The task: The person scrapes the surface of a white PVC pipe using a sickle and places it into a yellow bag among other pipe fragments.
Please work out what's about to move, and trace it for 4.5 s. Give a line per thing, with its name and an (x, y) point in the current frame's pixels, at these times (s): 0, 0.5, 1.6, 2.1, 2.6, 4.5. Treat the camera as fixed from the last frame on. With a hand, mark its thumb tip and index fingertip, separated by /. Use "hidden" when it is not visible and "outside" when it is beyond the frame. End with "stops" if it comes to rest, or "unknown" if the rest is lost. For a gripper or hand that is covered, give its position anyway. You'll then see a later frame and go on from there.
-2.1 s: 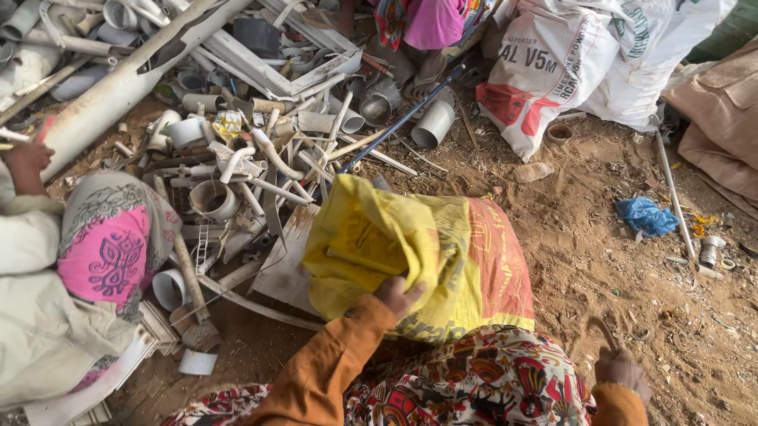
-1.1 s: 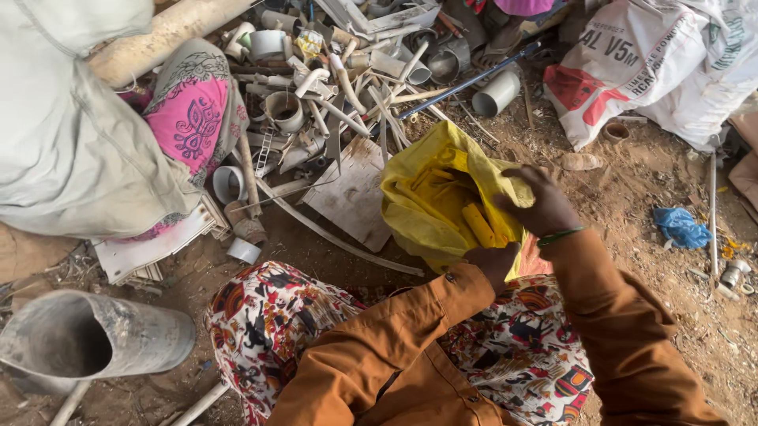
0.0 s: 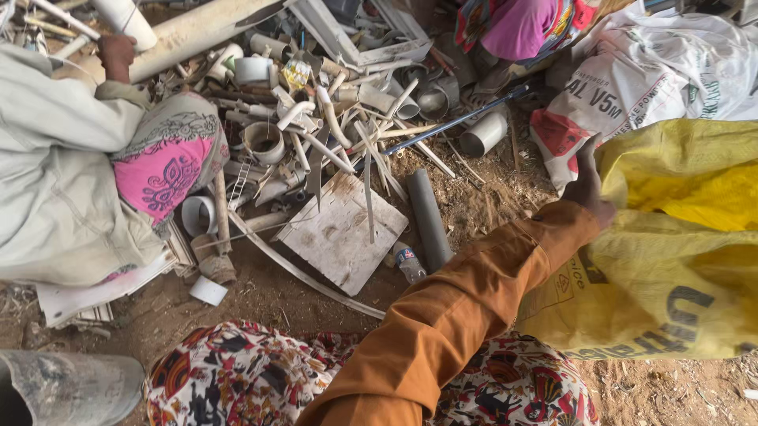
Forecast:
yellow and red woven sack: (657, 243) (511, 255) (469, 263) stops
long thin white PVC pipe: (300, 151) (300, 151) (300, 151) (299, 207) (372, 221) outside
left hand: (623, 198)/(598, 131) (425, 260)/(409, 213) (311, 196)/(298, 199) (313, 265)/(316, 263) (314, 318)/(326, 303) (360, 346)/(366, 317)
right hand: (722, 263)/(722, 240) (586, 246)/(582, 199) (455, 252)/(448, 217) (464, 249)/(462, 220) (486, 265)/(486, 242) outside

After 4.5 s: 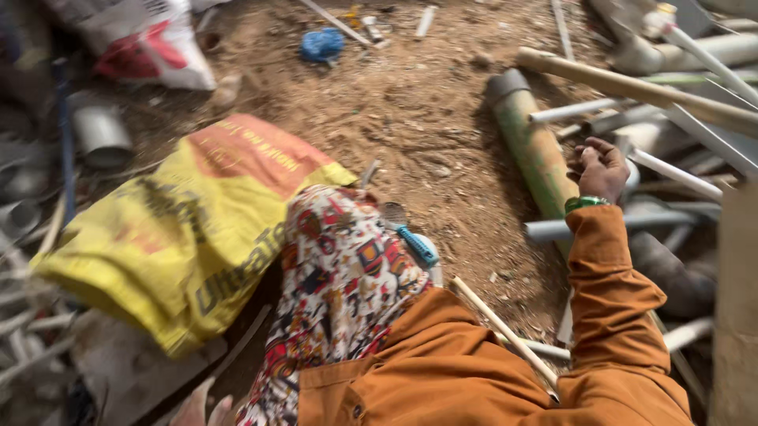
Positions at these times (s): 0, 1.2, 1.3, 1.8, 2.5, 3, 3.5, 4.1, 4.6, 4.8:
short curved white PVC bend: outside outside outside outside (64, 377) hidden hidden (163, 316) stops
left hand: (227, 396)/(206, 380) (7, 400)/outside outside (71, 412)/(38, 411) (28, 403)/(85, 374) outside (50, 408)/(24, 420) outside outside outside
right hand: (589, 149)/(589, 140) (262, 276)/(248, 270) (265, 280)/(254, 271) (230, 299)/(213, 294) (74, 390)/(20, 365) (113, 320)/(104, 324) (203, 292)/(173, 293) (275, 261)/(255, 258) stops

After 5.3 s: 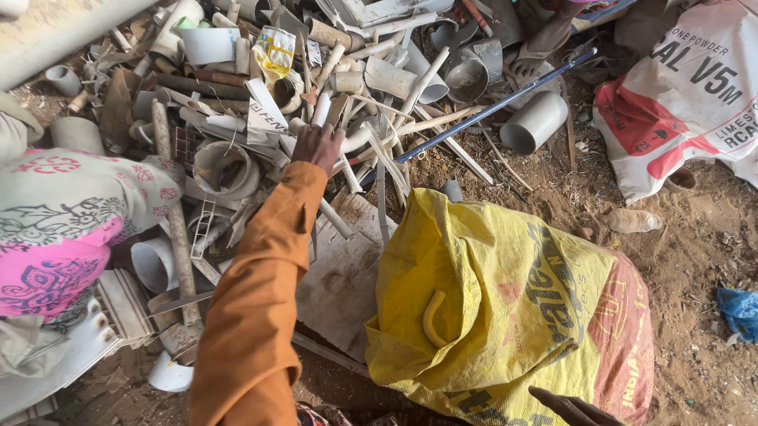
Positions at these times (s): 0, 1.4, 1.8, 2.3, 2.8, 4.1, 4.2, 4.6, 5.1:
curved off-white PVC pipe: (346, 143) (511, 418) (439, 399) hidden hidden hidden hidden hidden hidden
small white PVC coupling: hidden outside (357, 318) (365, 302) (375, 282) hidden hidden hidden hidden
straight white PVC pipe: (334, 217) (334, 217) (334, 217) (334, 217) (334, 217) (378, 207) (333, 272) (337, 327) outside
left hand: (334, 147)/(339, 132) outside/(463, 413) (380, 332)/(360, 308) (379, 257)/(379, 261) (337, 267)/(331, 235) (171, 296)/(185, 257) (209, 282)/(208, 251) (300, 244)/(266, 221) (250, 293)/(286, 263)
right hand: outside/(533, 387) (574, 387)/(562, 385) (455, 418)/(466, 374) (375, 324)/(367, 291) (371, 308)/(368, 291) (372, 289)/(369, 285) (356, 300)/(357, 309) (377, 367)/(368, 368) outside

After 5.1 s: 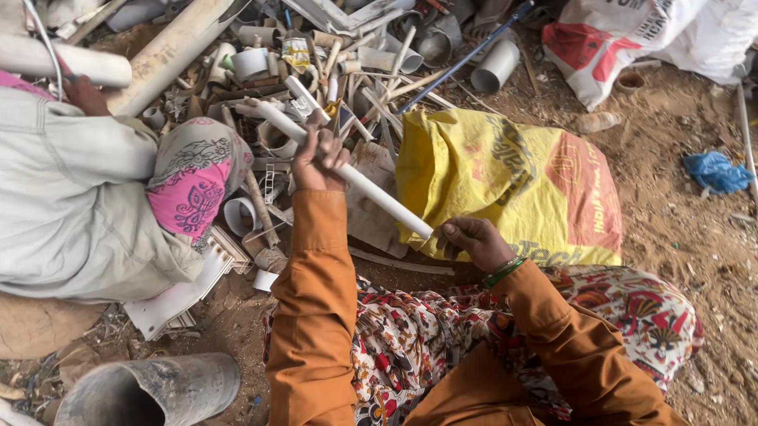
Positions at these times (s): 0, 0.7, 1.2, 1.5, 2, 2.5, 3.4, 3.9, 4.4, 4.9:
straight white PVC pipe: (346, 172) outside hidden hidden hidden hidden hidden hidden hidden hidden
short flat white PVC piece: hidden hidden hidden hidden (261, 96) (261, 96) (430, 189) (391, 201) (449, 169) (102, 323)
left hand: (304, 128)/(318, 113) (384, 193)/(364, 161) (354, 173)/(328, 153) (264, 190)/(234, 181) (310, 133)/(311, 115) (317, 122)/(319, 110) (420, 146)/(372, 104) (390, 176)/(359, 143) (386, 186)/(371, 162) (121, 387)/(78, 348)
right hand: (445, 227)/(436, 232) outside unknown

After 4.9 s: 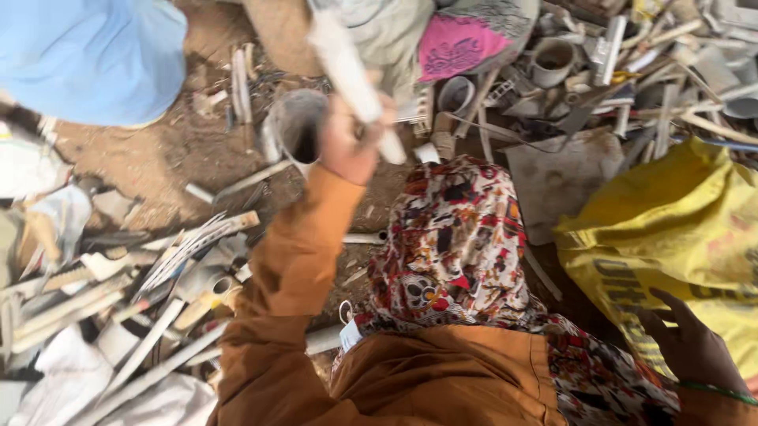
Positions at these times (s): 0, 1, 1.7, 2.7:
wide grey PVC socket fitting: (457, 96) (457, 96) (479, 96) (546, 176)
left hand: (376, 127)/(371, 80) (378, 191)/(370, 157) (507, 106)/(501, 80) (538, 186)/(539, 188)
right hand: (646, 318)/(658, 295) (652, 350)/(666, 327) (609, 349)/(634, 334) (612, 336)/(627, 319)

